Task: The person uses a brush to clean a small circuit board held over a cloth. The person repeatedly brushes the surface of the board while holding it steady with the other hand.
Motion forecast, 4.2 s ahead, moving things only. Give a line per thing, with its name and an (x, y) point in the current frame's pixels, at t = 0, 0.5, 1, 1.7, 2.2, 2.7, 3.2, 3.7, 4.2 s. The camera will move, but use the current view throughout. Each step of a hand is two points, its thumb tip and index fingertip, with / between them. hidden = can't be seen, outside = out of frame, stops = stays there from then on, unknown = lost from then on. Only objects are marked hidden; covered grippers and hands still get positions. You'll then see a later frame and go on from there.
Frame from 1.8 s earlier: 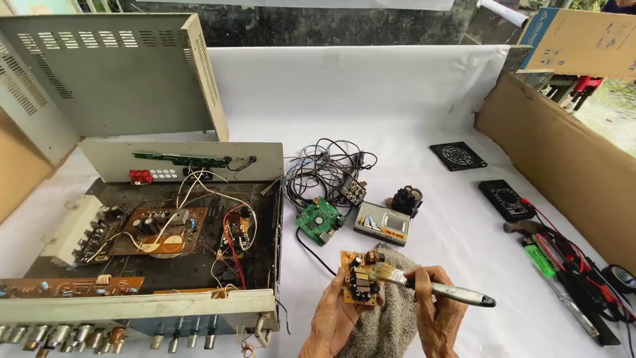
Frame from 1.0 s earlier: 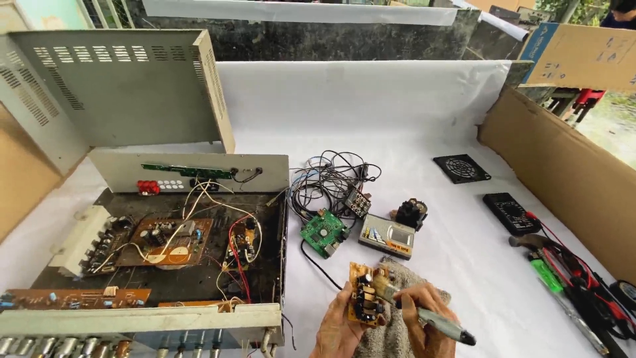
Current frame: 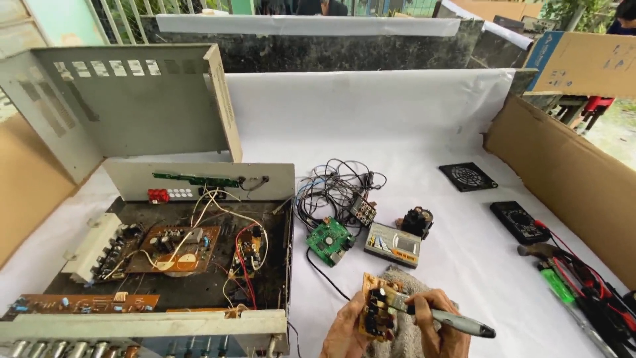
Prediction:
small yellow-brown circuit board: (379, 307) (380, 307) (379, 306) (380, 312) (376, 305) (382, 304) (378, 302) (372, 297) (370, 297)
paintbrush with grey handle: (433, 314) (434, 315) (435, 311) (447, 313) (448, 313) (439, 304) (449, 303) (461, 308) (446, 310)
left hand: (359, 291)/(380, 283) (361, 288)/(382, 282) (363, 293)/(383, 286) (361, 304)/(378, 290) (362, 296)/(375, 285) (368, 301)/(377, 283) (364, 296)/(376, 283) (358, 295)/(364, 281) (359, 295)/(362, 280)
right hand: (419, 296)/(407, 310) (419, 295)/(407, 311) (420, 296)/(409, 306) (431, 297)/(421, 300) (438, 298)/(423, 309) (426, 290)/(412, 299) (441, 292)/(428, 296) (452, 291)/(436, 299) (435, 295)/(420, 306)

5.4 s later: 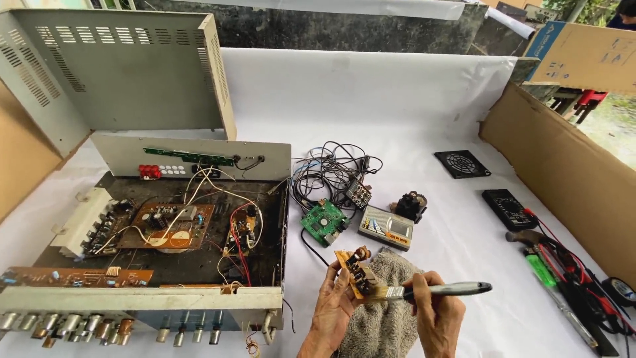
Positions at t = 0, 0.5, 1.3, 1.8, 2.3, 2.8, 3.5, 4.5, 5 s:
small yellow-brown circuit board: (357, 273) (358, 274) (369, 280) (370, 281) (374, 285) (376, 286) (378, 287) (388, 295) (390, 294)
paintbrush with grey handle: (427, 290) (444, 289) (433, 289) (436, 290) (432, 289) (432, 286) (440, 286) (452, 289) (466, 287)
left hand: (346, 272)/(349, 260) (345, 271)/(354, 260) (353, 274)/(366, 266) (355, 274)/(368, 265) (362, 280)/(368, 267) (366, 283)/(369, 265) (371, 285)/(372, 265) (380, 294)/(386, 268) (382, 295)/(390, 270)
right hand: (418, 276)/(403, 290) (435, 273)/(420, 281) (427, 274)/(411, 282) (423, 277)/(415, 271) (419, 276)/(409, 273) (421, 277)/(412, 277) (438, 271)/(422, 279) (444, 273)/(430, 279) (464, 273)/(447, 275)

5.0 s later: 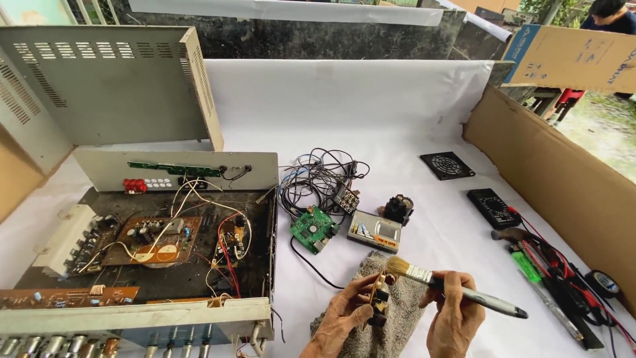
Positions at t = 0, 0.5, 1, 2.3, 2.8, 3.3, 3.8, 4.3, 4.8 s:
small yellow-brown circuit board: (380, 299) (375, 301) (373, 306) (371, 304) (372, 299) (368, 297) stops
paintbrush with grey handle: (453, 288) (415, 286) (407, 288) (405, 288) (420, 286) (424, 290) (415, 295) (437, 292) (423, 291)
left hand: (371, 300)/(379, 275) (364, 295)/(378, 280) (368, 298)/(383, 283) (365, 297)/(377, 279) (362, 294)/(370, 277) (358, 291)/(366, 275) stops
right hand: (451, 274)/(435, 277) (396, 280)/(395, 268) (389, 282)/(387, 276) (387, 284)/(386, 274) (404, 280)/(404, 272) (414, 279)/(405, 278) (403, 285)/(395, 287) (427, 278)/(414, 280) (414, 279)/(405, 281)

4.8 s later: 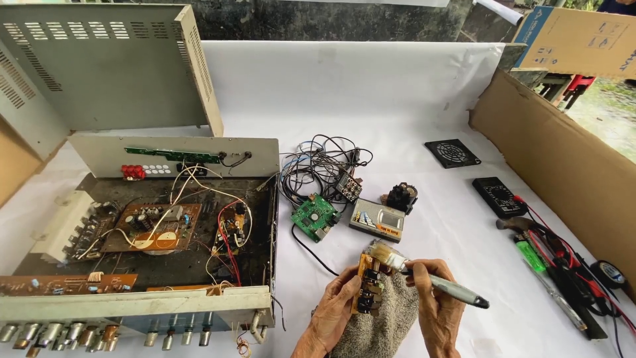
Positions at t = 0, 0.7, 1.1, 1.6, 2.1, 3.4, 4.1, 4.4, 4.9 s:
small yellow-brown circuit board: (369, 283) (365, 279) (361, 276) (359, 274) (362, 275) (364, 275) (361, 275) (353, 272) (351, 271)
paintbrush with grey handle: (426, 278) (418, 284) (415, 284) (425, 281) (436, 281) (420, 290) (425, 292) (426, 290) (423, 286)
left hand: (359, 278)/(369, 266) (351, 274)/(362, 260) (345, 271)/(356, 262) (344, 267)/(358, 259) (345, 270)/(354, 261) (355, 276)/(354, 253) (349, 275)/(350, 255) (341, 270)/(346, 257) (338, 268)/(343, 260)
right hand: (417, 267)/(407, 268) (406, 271)/(395, 278) (403, 276)/(393, 280) (415, 269)/(405, 278) (433, 267)/(417, 279) (408, 277)/(399, 293) (416, 278)/(405, 290) (417, 274)/(405, 292) (415, 273)/(402, 288)

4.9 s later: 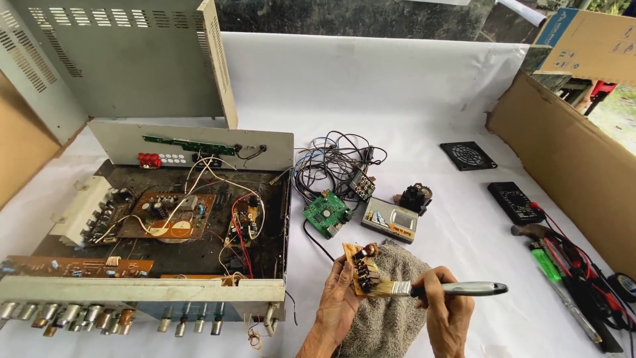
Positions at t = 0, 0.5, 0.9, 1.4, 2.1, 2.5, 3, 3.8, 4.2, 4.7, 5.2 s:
small yellow-brown circuit board: (362, 270) (368, 270) (373, 274) stops
paintbrush with grey handle: (436, 288) (435, 284) (440, 285) (439, 287) (430, 288) (429, 283) (428, 282) (422, 281) (426, 281) (432, 281) (438, 279)
left hand: (349, 265)/(353, 258) (353, 268)/(359, 258) (358, 269)/(365, 261) (369, 277)/(368, 257) (365, 274)/(363, 256) (367, 275)/(363, 254) (368, 276)/(363, 255) (372, 277)/(367, 257) (370, 276)/(366, 256) (365, 276)/(361, 255) (361, 271)/(366, 258)
right hand: (428, 275)/(413, 290) (428, 272)/(415, 281) (432, 270)/(418, 282) (428, 271)/(415, 282) (420, 276)/(409, 286) (417, 270)/(410, 283) (413, 270)/(410, 273) (406, 272)/(408, 275) (409, 271)/(407, 272) (421, 268)/(415, 276) (425, 269)/(416, 267)

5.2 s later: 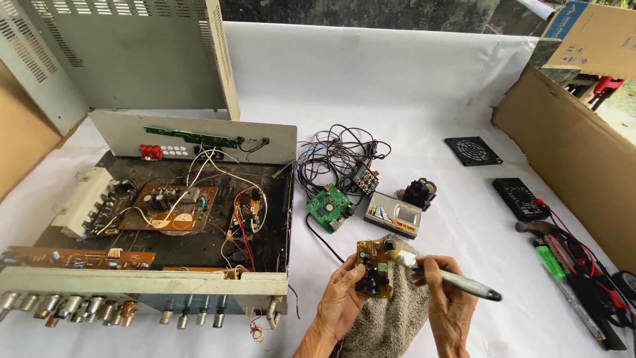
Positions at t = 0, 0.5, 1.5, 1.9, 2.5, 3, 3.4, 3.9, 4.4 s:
left hand: (364, 266)/(368, 252) (361, 265)/(368, 255) (354, 264)/(354, 253) (360, 266)/(361, 253) (367, 268)/(366, 251) (378, 281)/(367, 251) (385, 282)/(376, 253) stops
right hand: (428, 264)/(420, 262) (434, 262)/(424, 261) (430, 268)/(415, 285) (429, 266)/(416, 279) stops

